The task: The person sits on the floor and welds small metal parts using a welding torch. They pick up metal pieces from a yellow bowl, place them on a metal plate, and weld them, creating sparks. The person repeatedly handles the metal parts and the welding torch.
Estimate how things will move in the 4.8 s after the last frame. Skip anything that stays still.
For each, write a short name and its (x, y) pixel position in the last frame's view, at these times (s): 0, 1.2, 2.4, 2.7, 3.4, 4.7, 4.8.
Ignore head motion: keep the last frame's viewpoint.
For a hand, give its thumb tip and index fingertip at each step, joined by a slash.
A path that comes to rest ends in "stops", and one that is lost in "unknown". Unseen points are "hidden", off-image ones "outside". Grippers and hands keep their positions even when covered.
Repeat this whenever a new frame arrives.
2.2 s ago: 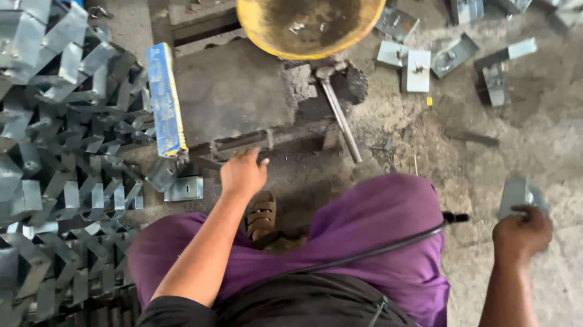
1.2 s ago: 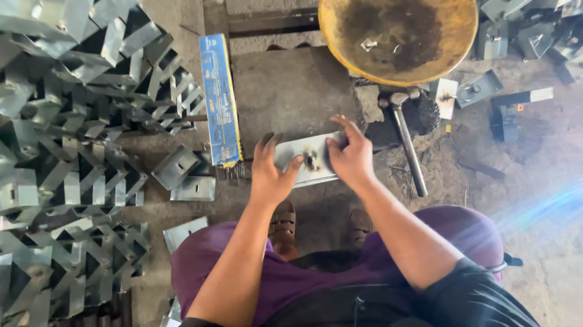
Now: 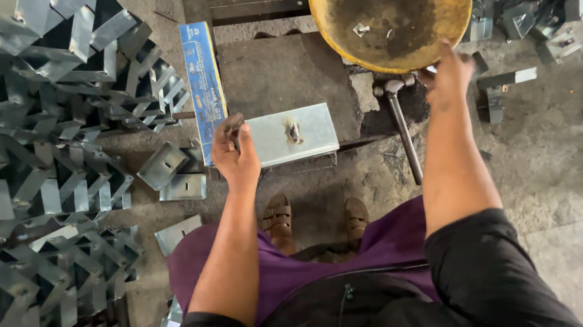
yellow bowl: (390, 20) outside outside outside outside (576, 168) (573, 166)
left hand: (245, 127)/(238, 119) (278, 159)/(273, 150) (277, 224)/(271, 217) (277, 210)/(273, 204) (277, 203)/(271, 196) (279, 204)/(274, 196) (284, 201)/(278, 193)
right hand: (440, 47)/(448, 46) outside outside (581, 211)/outside (574, 207)/(574, 198) (558, 201)/(558, 191) (557, 199)/(558, 189)

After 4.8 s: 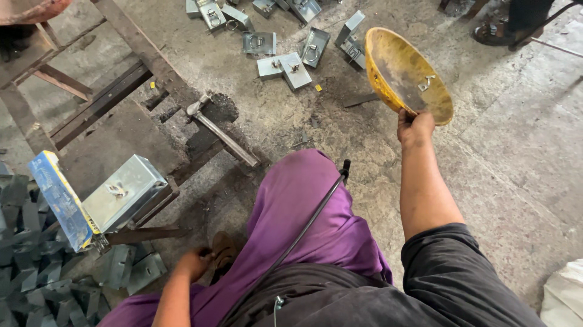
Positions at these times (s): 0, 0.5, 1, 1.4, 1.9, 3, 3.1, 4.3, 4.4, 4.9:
yellow bowl: (409, 76) (399, 59) (399, 62) (399, 65) (425, 72) (473, 30) (481, 26) (209, 86) (193, 90) (176, 79)
left hand: (212, 253)/(209, 249) (194, 201)/(180, 187) (191, 195)/(175, 183) (192, 194)/(176, 186) (195, 197)/(179, 188) (195, 193)/(180, 186) (196, 193)/(181, 186) (229, 198)/(216, 186) (229, 200)/(216, 187) (227, 207)/(216, 190)
right hand: (419, 107)/(415, 99) (408, 96)/(405, 90) (409, 97)/(407, 92) (417, 97)/(422, 86) (452, 95)/(450, 89) (473, 69)/(474, 65) (475, 68)/(481, 63) (253, 104)/(248, 96) (235, 108)/(232, 99) (210, 98)/(210, 96)

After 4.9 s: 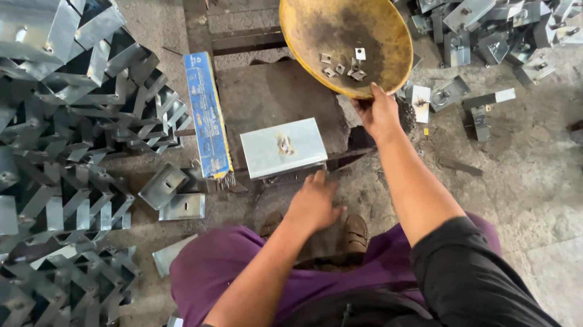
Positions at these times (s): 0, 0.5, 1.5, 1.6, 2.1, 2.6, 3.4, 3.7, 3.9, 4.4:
yellow bowl: (345, 38) (359, 29) stops
black welding torch with electrode: hidden hidden hidden hidden hidden hidden hidden hidden (579, 201) (552, 162)
small metal bracket with hole: (329, 73) (329, 73) (329, 73) (329, 73) (336, 122) (343, 174) (331, 174) (317, 164) (294, 160) (280, 156)
small metal bracket with hole: (326, 58) (326, 58) (344, 49) (343, 57) (340, 114) (338, 182) hidden hidden hidden hidden
left hand: (342, 211)/(336, 185) (342, 211)/(334, 183) (346, 209)/(339, 179) (346, 209)/(339, 179) (346, 207)/(339, 179) (325, 157)/(343, 163) (332, 181)/(332, 185) (316, 173)/(314, 177) (296, 172)/(291, 173) (277, 164)/(281, 169)
right hand: (374, 85)/(370, 82) (378, 58)/(383, 50) (336, 61)/(333, 54) (339, 70)/(332, 63) (345, 65)/(340, 57) (346, 177)/(344, 169) (520, 229)/(539, 231) (515, 238)/(496, 238) (567, 200)/(546, 197) (578, 152)/(563, 140)

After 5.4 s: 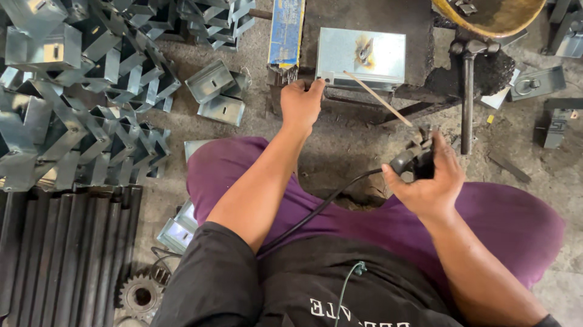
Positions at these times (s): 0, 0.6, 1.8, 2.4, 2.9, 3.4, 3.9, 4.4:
black welding torch with electrode: (414, 156) (405, 153) (407, 148) (406, 147) (406, 152) (407, 149) (396, 151) (316, 147)
left hand: (321, 79)/(321, 92) (323, 78)/(322, 92) (323, 81)/(324, 84) (324, 78)/(324, 83) (325, 74)/(324, 85) (324, 75)/(323, 88) (328, 86)/(330, 102) (363, 138)/(362, 137)
right hand: (388, 165)/(435, 131) (378, 163)/(421, 125) (380, 162)/(412, 128) (379, 161)/(408, 131) (378, 161)/(420, 124) (378, 155)/(412, 125) (375, 162)/(408, 124) (312, 165)/(321, 132)

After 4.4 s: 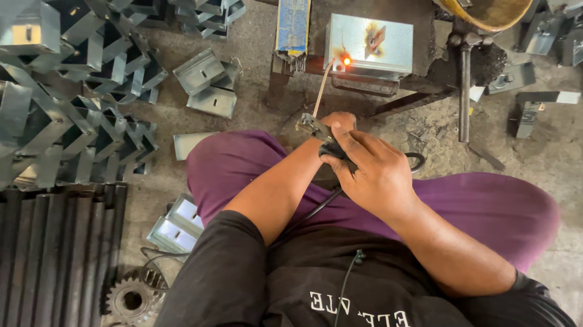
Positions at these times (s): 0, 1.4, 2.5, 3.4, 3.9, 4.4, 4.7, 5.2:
galvanized metal box with latch: (370, 45) (370, 45) (364, 46) (358, 44) (363, 43) (368, 47) stops
black welding torch with electrode: (330, 141) (329, 132) (521, 118) (518, 133) (500, 134) (467, 121) (455, 118) (472, 120)
small metal bracket with hole: hidden hidden hidden hidden hidden hidden (324, 124) (339, 106)
left hand: (359, 133)/(358, 132) (367, 111)/(373, 104) (407, 111)/(410, 67) (346, 16)/(304, 19) (327, 76)/outside (330, 69)/(315, 56) (327, 135)/(331, 129) (335, 103)/(336, 100)
right hand: (324, 159)/(335, 125) (324, 149)/(333, 113) (575, 104)/(541, 98) (563, 116)/(537, 115) (529, 115)/(520, 114) (444, 121)/(484, 102) (430, 121)/(469, 101) (451, 116)/(481, 102)

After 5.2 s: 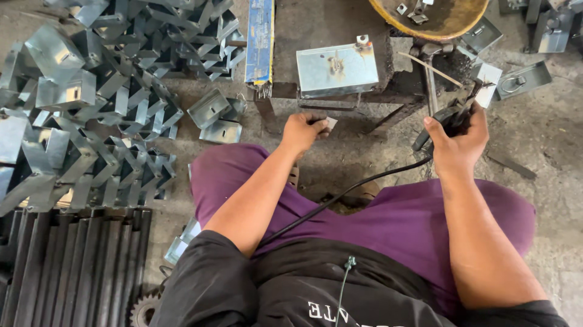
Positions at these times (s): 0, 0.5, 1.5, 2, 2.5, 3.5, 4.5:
black welding torch with electrode: (448, 120) (438, 120) (407, 140) (405, 137) (398, 140) (387, 141) (388, 139)
small metal bracket with hole: (330, 124) (325, 110) (317, 92) (312, 89) (314, 90) stops
left hand: (326, 121)/(327, 119) (322, 108)/(323, 99) (308, 94)/(311, 94) (305, 91)/(305, 90) (309, 97)/(312, 101) (313, 97)/(314, 107) (314, 96)/(314, 104)
right hand: (427, 118)/(454, 102) (415, 124)/(442, 101) (383, 150)/(410, 120) (382, 148)/(408, 117) (376, 152)/(403, 119) (365, 154)/(394, 121) (364, 152)/(392, 120)

